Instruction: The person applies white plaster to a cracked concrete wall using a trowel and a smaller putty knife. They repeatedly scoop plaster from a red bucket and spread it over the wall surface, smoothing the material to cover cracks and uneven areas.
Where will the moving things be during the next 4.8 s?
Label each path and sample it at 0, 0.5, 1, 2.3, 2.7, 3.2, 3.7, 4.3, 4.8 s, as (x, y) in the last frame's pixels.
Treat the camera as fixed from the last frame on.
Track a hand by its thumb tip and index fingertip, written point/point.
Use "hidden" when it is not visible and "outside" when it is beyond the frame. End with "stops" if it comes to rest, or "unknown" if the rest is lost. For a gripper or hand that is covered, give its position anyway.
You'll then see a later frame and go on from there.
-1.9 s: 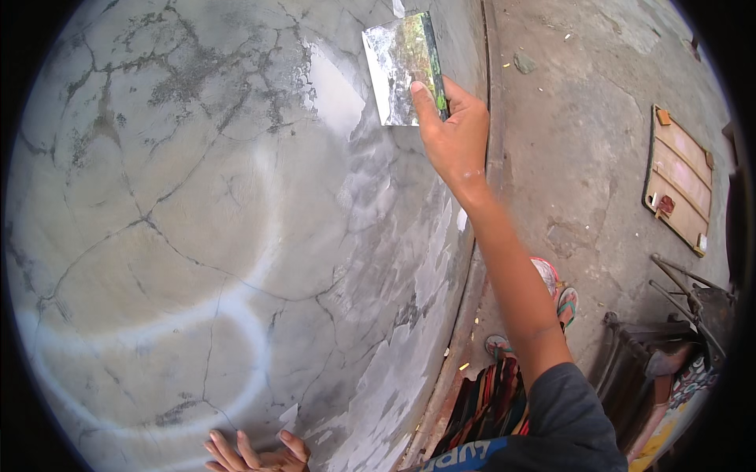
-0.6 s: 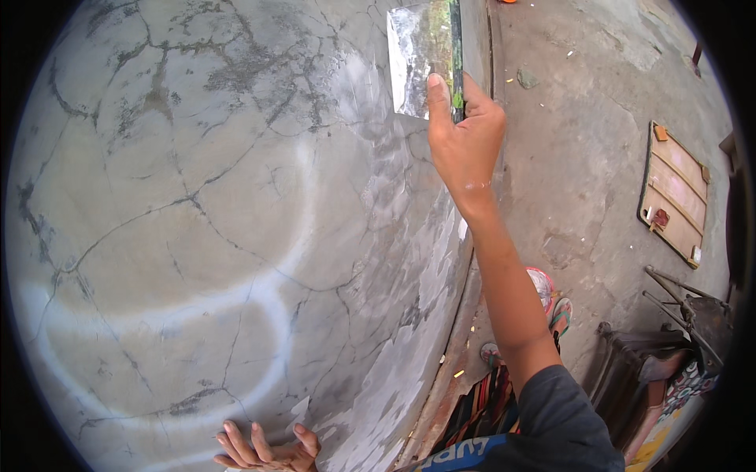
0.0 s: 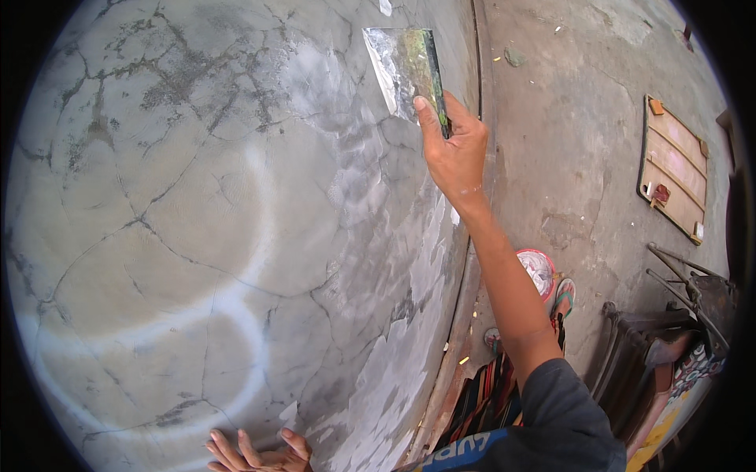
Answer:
wide metal plastering scraper with green edge: (405, 73) (348, 277) (398, 179) (392, 196) (331, 263) (295, 205) (288, 196) (358, 222) (466, 282)
left hand: (287, 428)/(237, 429) (282, 425)/(232, 429) (282, 424)/(230, 431) (272, 426)/(231, 428) stops
right hand: (415, 115)/(417, 101) (399, 281)/(368, 267) (422, 208)/(412, 183) (400, 220)/(400, 215) (363, 277)/(362, 271) (323, 254)/(313, 225) (325, 253)/(315, 213) (391, 257)/(382, 233) (466, 299)/(463, 289)

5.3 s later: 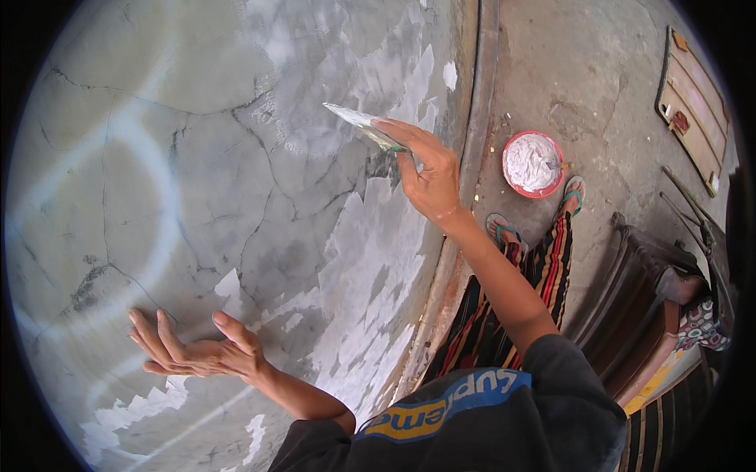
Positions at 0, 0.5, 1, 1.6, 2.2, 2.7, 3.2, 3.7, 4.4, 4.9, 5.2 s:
wide metal plastering scraper with green edge: (369, 127) (402, 213) (493, 222) (549, 211) (511, 208) (341, 236) (292, 249) (295, 207) (322, 217) (292, 239) (287, 250)
left hand: (212, 309)/(160, 309) (214, 309)/(159, 310) (203, 364)/(182, 360) (484, 359)/(474, 351) (319, 394)/(305, 395) (243, 429)/(228, 438) (244, 427)/(222, 438) stops
right hand: (400, 148)/(383, 121) (418, 232)/(407, 217) (498, 234)/(490, 226) (556, 225)/(552, 212) (525, 225)/(512, 216) (346, 259)/(338, 229) (322, 261)/(284, 243) (336, 228)/(294, 203) (346, 241)/(336, 219) (332, 258)/(299, 242) (341, 247)/(287, 252)

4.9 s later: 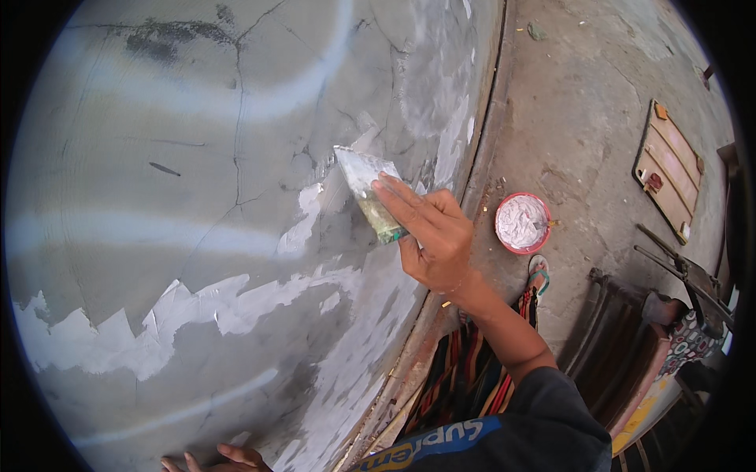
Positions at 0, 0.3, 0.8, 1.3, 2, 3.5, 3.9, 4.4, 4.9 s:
wide metal plastering scraper with green edge: (371, 191) (380, 189) (396, 181) (387, 221) (365, 242) (377, 200) (399, 122) (406, 151) (462, 115)
right hand: (404, 222)/(385, 191) (430, 201)/(396, 179) (425, 204)/(400, 176) (437, 232)/(396, 212) (404, 251)/(362, 240) (404, 222)/(379, 191) (430, 149)/(415, 120) (433, 191)/(423, 156) (457, 136)/(453, 125)

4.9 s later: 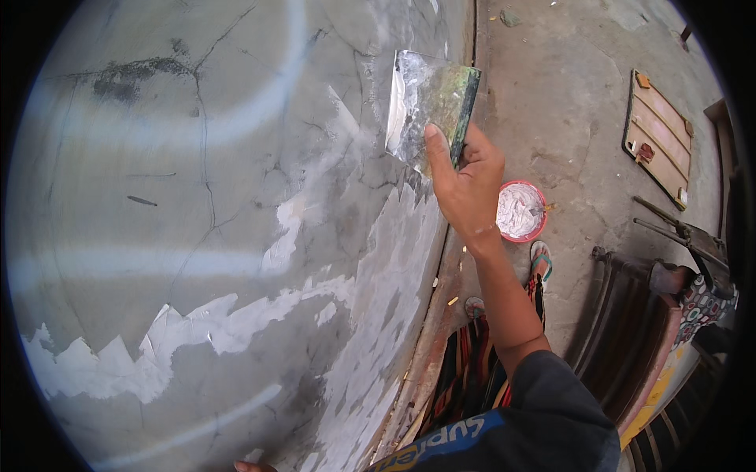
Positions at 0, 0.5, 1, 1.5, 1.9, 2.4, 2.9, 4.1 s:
wide metal plastering scraper with green edge: (431, 111) (363, 91) (413, 76) (331, 41) (391, 60) (410, 129) (381, 12) (436, 110)
right hand: (428, 133)/(424, 123) (355, 121)/(364, 81) (419, 85)/(420, 89) (331, 63)/(340, 40) (379, 71)/(386, 73) (420, 137)/(417, 137) outside/(393, 3) (453, 109)/(447, 94)

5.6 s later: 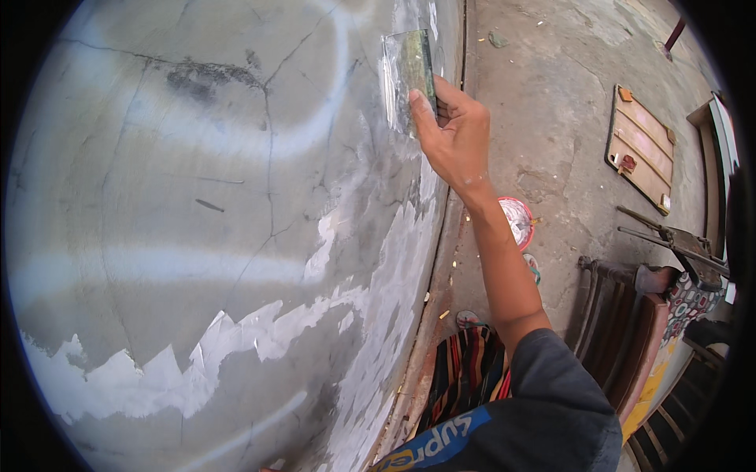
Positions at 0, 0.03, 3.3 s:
wide metal plastering scraper with green edge: (408, 80) (412, 86) (314, 65)
right hand: (414, 95)/(413, 94) (420, 94)/(419, 93) (341, 116)/(331, 73)

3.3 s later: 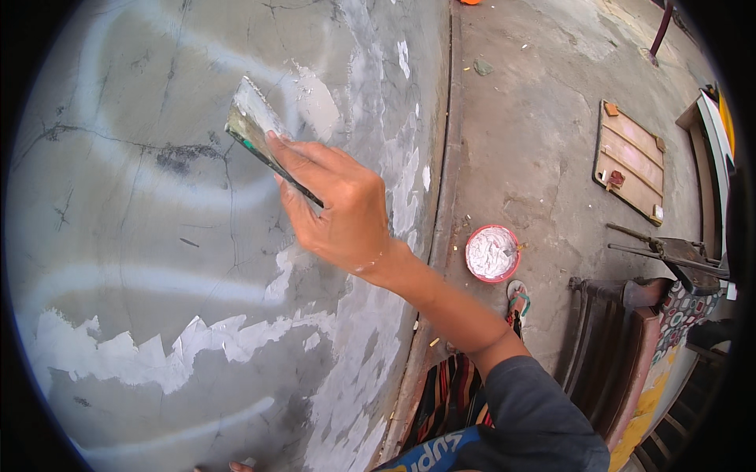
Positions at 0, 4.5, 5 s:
wide metal plastering scraper with green edge: (265, 132) (347, 88) (314, 2)
right hand: (288, 172)/(277, 138) (350, 104)/(355, 102) (314, 22)/(324, 11)

